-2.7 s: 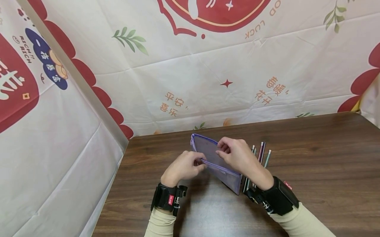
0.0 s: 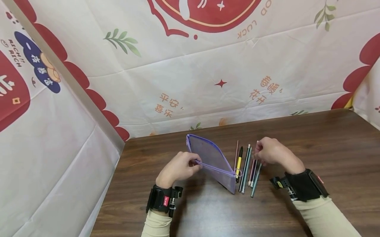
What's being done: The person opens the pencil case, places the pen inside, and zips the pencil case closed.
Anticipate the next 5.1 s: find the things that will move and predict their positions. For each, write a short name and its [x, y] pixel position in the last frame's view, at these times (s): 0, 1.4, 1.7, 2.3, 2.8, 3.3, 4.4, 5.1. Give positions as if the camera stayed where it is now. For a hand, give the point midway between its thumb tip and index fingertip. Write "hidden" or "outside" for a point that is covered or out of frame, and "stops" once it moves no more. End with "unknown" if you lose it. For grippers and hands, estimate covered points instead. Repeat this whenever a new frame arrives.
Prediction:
teal pencil with white eraser: [256, 178] [256, 175] [258, 174] [262, 169] [260, 165] [258, 161] [249, 153] [242, 150]
right hand: [261, 157] [264, 165] [263, 165] [264, 160] [263, 156] [260, 151] [252, 144] [245, 141]

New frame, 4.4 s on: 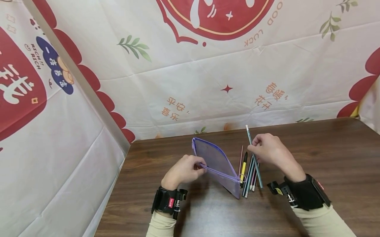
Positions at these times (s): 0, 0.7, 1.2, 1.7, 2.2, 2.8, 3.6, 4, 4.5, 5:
teal pencil with white eraser: [254, 157] [247, 153] [247, 151] [248, 146] [249, 141] [250, 138] [247, 135] [242, 136] [239, 137] [234, 140]
right hand: [258, 148] [251, 145] [252, 141] [255, 136] [257, 132] [258, 131] [254, 130] [249, 133] [245, 136] [241, 138]

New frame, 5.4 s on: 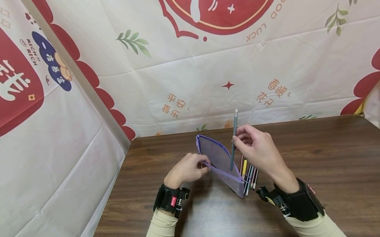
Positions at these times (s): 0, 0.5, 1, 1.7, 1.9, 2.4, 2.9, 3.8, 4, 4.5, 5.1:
teal pencil with white eraser: [234, 140] [232, 145] [228, 146] [228, 149] [229, 150] [228, 151] [227, 153] [226, 155] [226, 155] [226, 156] [215, 165]
right hand: [240, 138] [238, 142] [234, 144] [233, 147] [233, 148] [232, 150] [231, 151] stops

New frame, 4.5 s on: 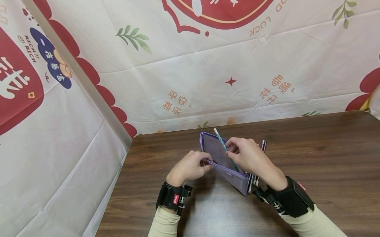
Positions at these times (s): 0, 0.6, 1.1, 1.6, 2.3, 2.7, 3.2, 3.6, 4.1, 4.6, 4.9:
teal pencil with white eraser: [228, 153] [218, 163] stops
right hand: [232, 151] [232, 151] [235, 150] [242, 145] [251, 142] [254, 146] [255, 150] [255, 154] [254, 158] stops

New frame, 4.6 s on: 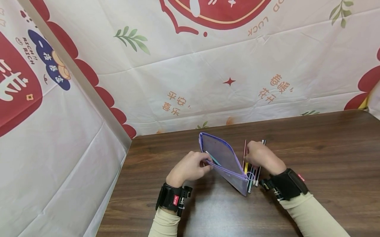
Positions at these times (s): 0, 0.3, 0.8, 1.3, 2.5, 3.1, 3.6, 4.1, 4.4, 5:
yellow and black pen: [246, 167] [246, 167] [246, 167] [245, 165] [243, 163] [242, 160] [240, 157] stops
right hand: [253, 159] [253, 160] [254, 160] [252, 161] [249, 161] [247, 160] [246, 156] stops

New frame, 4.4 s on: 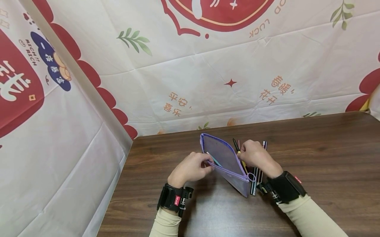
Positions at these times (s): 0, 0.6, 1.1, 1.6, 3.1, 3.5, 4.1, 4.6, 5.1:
yellow and black pen: [241, 157] [241, 156] [241, 154] [242, 153] [243, 152] [243, 150] [244, 150] [243, 148] [244, 146]
right hand: [247, 157] [247, 155] [248, 153] [248, 153] [248, 150] [248, 149] [248, 147] [248, 146] [248, 144]

